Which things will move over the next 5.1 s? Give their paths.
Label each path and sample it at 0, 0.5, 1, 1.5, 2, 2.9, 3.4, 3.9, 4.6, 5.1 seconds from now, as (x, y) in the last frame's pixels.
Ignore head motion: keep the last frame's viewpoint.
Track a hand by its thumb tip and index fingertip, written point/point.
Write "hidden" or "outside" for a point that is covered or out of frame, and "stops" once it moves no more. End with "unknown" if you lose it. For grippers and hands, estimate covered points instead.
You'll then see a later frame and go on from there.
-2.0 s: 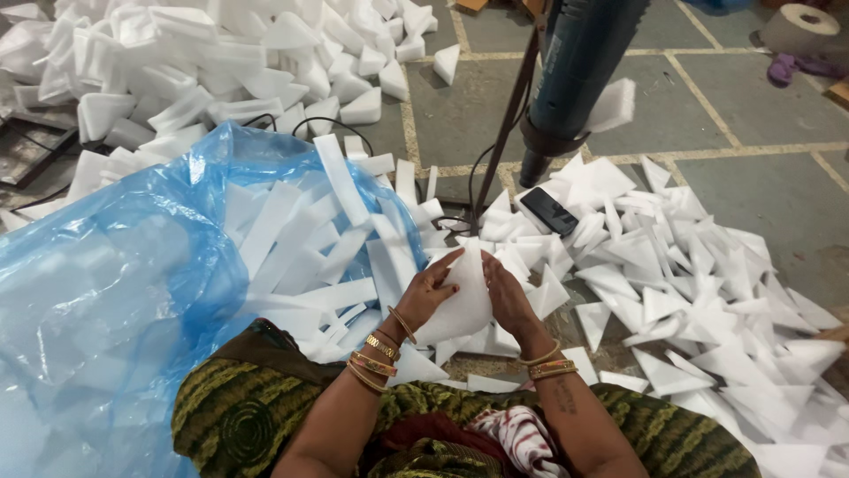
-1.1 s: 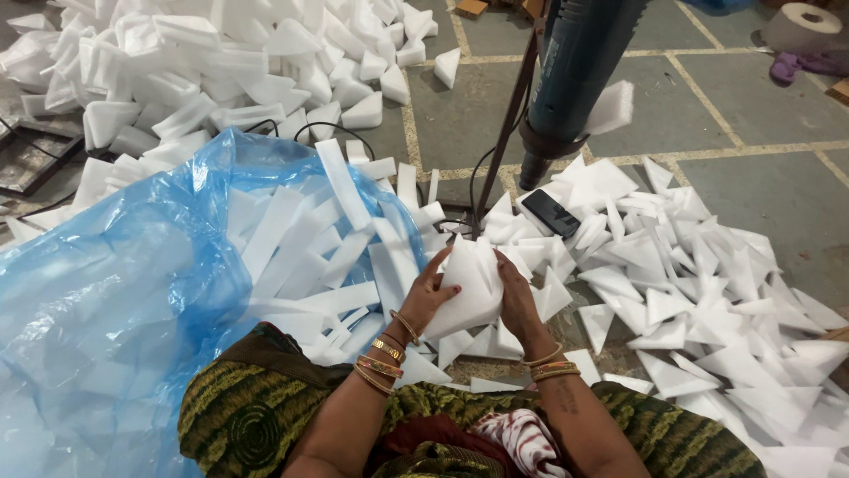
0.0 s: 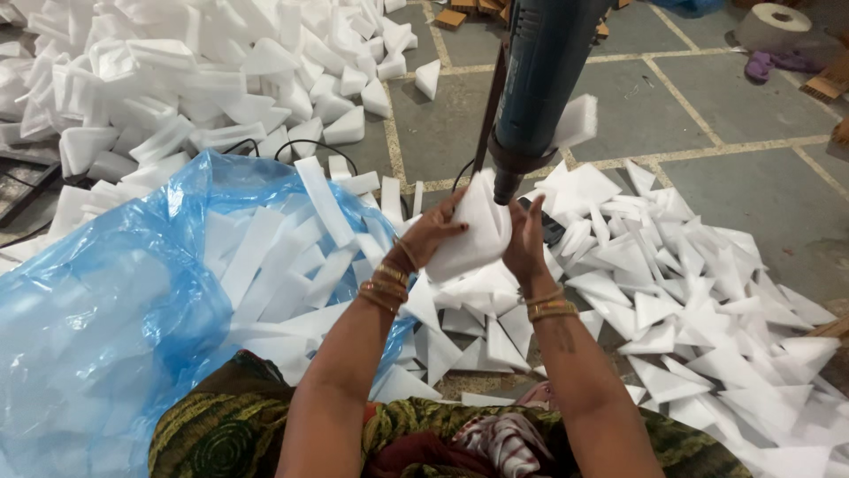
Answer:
white foam corner cap: (474, 231) (461, 279) (435, 314) (432, 318) (440, 333) (451, 314) (380, 330) (381, 246) (381, 86) (381, 86)
left hand: (468, 228)/(469, 187) (459, 285)/(459, 240) (437, 320)/(438, 270) (438, 323)/(438, 273) (445, 335)/(451, 287) (413, 322)/(422, 286) (375, 313)/(393, 298) (351, 223)/(340, 210) (319, 353)/(306, 341) (313, 345)/(301, 330)
right hand: (539, 198)/(488, 190) (493, 267)/(481, 238) (452, 312)/(457, 264) (457, 311)/(457, 265) (478, 296)/(458, 260) (490, 279)/(477, 263) (483, 316)/(483, 324) (479, 357)/(489, 334) (486, 374)/(493, 330) (481, 380)/(473, 336)

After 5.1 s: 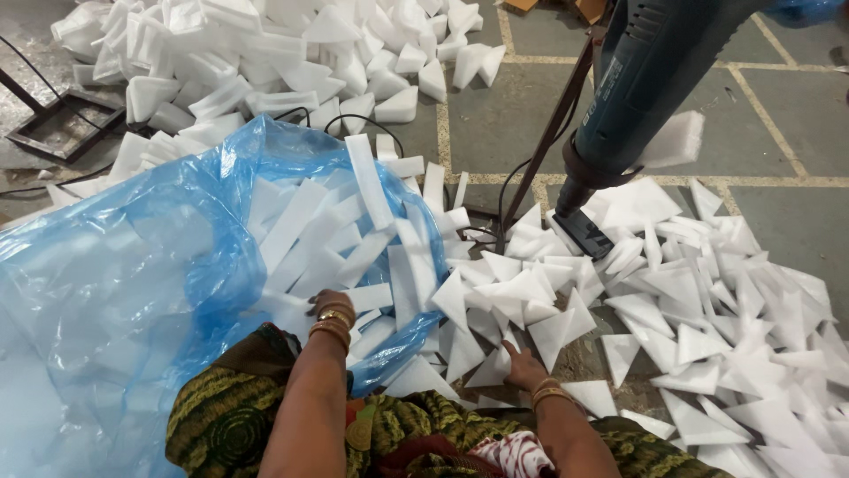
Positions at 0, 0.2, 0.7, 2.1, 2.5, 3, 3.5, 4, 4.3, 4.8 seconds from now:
long white foam strip: (403, 284) (403, 284) (415, 286) (440, 310) (448, 322) (444, 324) (447, 328) (454, 330) (478, 321) (517, 282)
white foam triangle: (509, 345) (501, 351) (500, 338) (483, 281) (473, 284) (479, 297) (483, 299) (488, 301) (508, 291) (547, 253)
left hand: (342, 318)/(332, 301) (380, 285)/(377, 286) (403, 248)/(417, 234) (427, 247)/(434, 232) (446, 258)/(459, 243) (442, 260)/(453, 248) (450, 261)/(463, 249) (457, 260)/(471, 248) (476, 254)/(497, 251) (522, 216)/(537, 231)
right hand: (503, 382)/(501, 335) (493, 366)/(497, 326) (493, 334)/(494, 318) (480, 305)/(488, 275) (480, 300)/(485, 266) (495, 297)/(494, 286) (497, 303)/(500, 279) (497, 302)/(495, 277) (516, 292)/(513, 268) (558, 250)/(555, 230)

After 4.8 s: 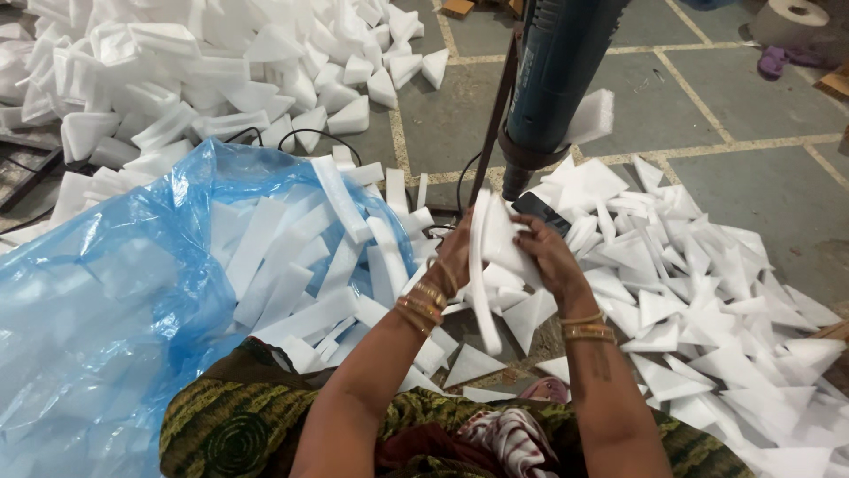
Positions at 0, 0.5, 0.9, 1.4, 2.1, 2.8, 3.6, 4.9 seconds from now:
long white foam strip: (478, 272) (440, 328) (430, 332) (401, 292) (409, 290) (410, 300) (426, 304) (456, 296)
white foam triangle: (504, 242) (468, 292) (461, 295) (430, 306) (434, 306) (425, 325) (438, 340) (482, 328)
white foam triangle: (472, 365) (472, 365) (472, 365) (472, 365) (482, 313) (491, 264) (447, 280) (482, 269)
left hand: (478, 209)/(495, 222) (439, 269)/(445, 250) (431, 271)/(436, 253) (393, 264)/(398, 265) (403, 257)/(398, 249) (410, 266)/(404, 256) (430, 277)/(421, 256) (450, 254)/(463, 251)
right hand: (515, 237)/(510, 219) (476, 288)/(470, 267) (468, 293)/(464, 270) (455, 319)/(446, 304) (467, 370)/(449, 361) (506, 265)/(509, 265) (438, 297)/(445, 284) (489, 272)/(492, 258)

